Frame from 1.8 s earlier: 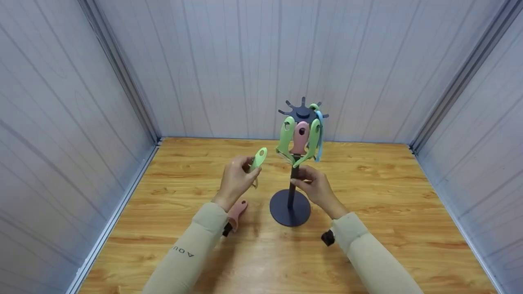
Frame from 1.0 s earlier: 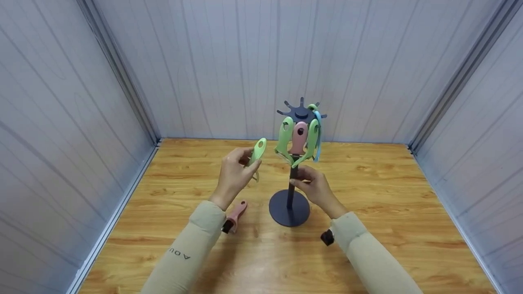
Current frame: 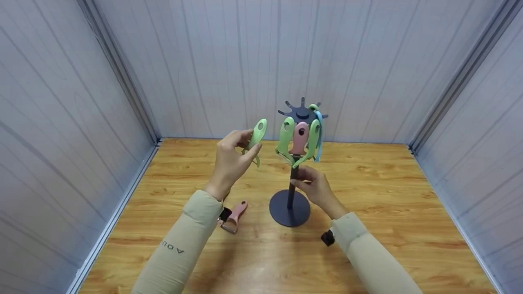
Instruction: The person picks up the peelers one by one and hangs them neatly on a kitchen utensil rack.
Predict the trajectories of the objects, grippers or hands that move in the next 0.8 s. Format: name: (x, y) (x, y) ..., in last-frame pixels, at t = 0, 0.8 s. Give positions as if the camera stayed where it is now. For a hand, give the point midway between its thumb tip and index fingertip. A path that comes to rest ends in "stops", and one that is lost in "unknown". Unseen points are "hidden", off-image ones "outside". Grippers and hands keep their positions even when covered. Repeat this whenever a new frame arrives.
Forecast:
green peeler: (257, 136) (264, 122)
left hand: (256, 137) (262, 124)

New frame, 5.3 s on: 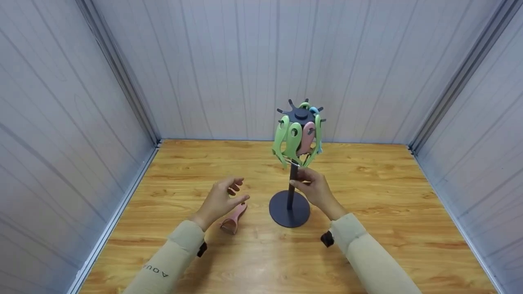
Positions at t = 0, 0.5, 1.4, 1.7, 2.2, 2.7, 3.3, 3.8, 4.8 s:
pink peeler: (235, 216) (235, 216) (238, 212) (238, 212) (239, 211) (240, 210) (239, 202) (242, 192) (248, 177)
left hand: (244, 187) (242, 195) (238, 209) (237, 212) (238, 214) (238, 211) (238, 201) (240, 192) (248, 177)

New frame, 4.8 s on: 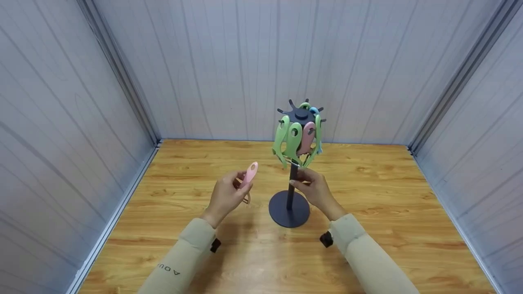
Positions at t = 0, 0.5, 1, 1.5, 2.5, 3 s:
pink peeler: (248, 177) (249, 168) (251, 154) (254, 144) (260, 125) (267, 120)
left hand: (248, 176) (248, 168) (250, 155) (253, 146) (259, 128) (265, 123)

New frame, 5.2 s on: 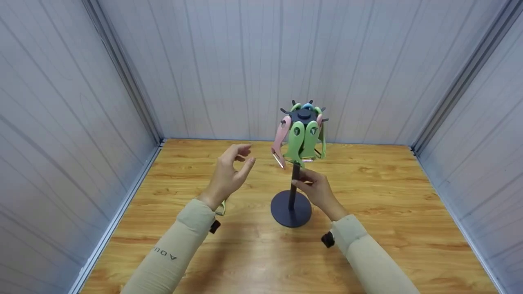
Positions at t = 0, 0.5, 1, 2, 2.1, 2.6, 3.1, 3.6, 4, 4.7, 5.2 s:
green peeler: (221, 206) (221, 206) (221, 206) (221, 206) (221, 206) (221, 206) (225, 193) (225, 195) (225, 194) (224, 187) (228, 182)
left hand: (251, 151) (242, 159) (235, 167) (229, 179) (229, 181) (227, 185) (226, 188) (223, 194) (222, 196) (223, 186) (228, 182)

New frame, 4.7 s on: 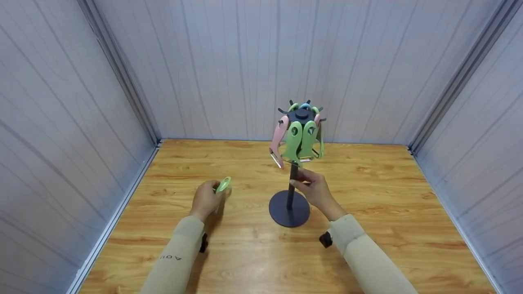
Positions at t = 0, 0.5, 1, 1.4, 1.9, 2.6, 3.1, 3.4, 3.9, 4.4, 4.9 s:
green peeler: (221, 187) (226, 182) (233, 173) (238, 165) (241, 155) (247, 141) (252, 131) (257, 124) (267, 118) (274, 120) (276, 123)
left hand: (221, 187) (226, 182) (234, 173) (238, 164) (240, 154) (247, 141) (251, 131) (255, 125) (263, 120) (269, 123) (266, 132)

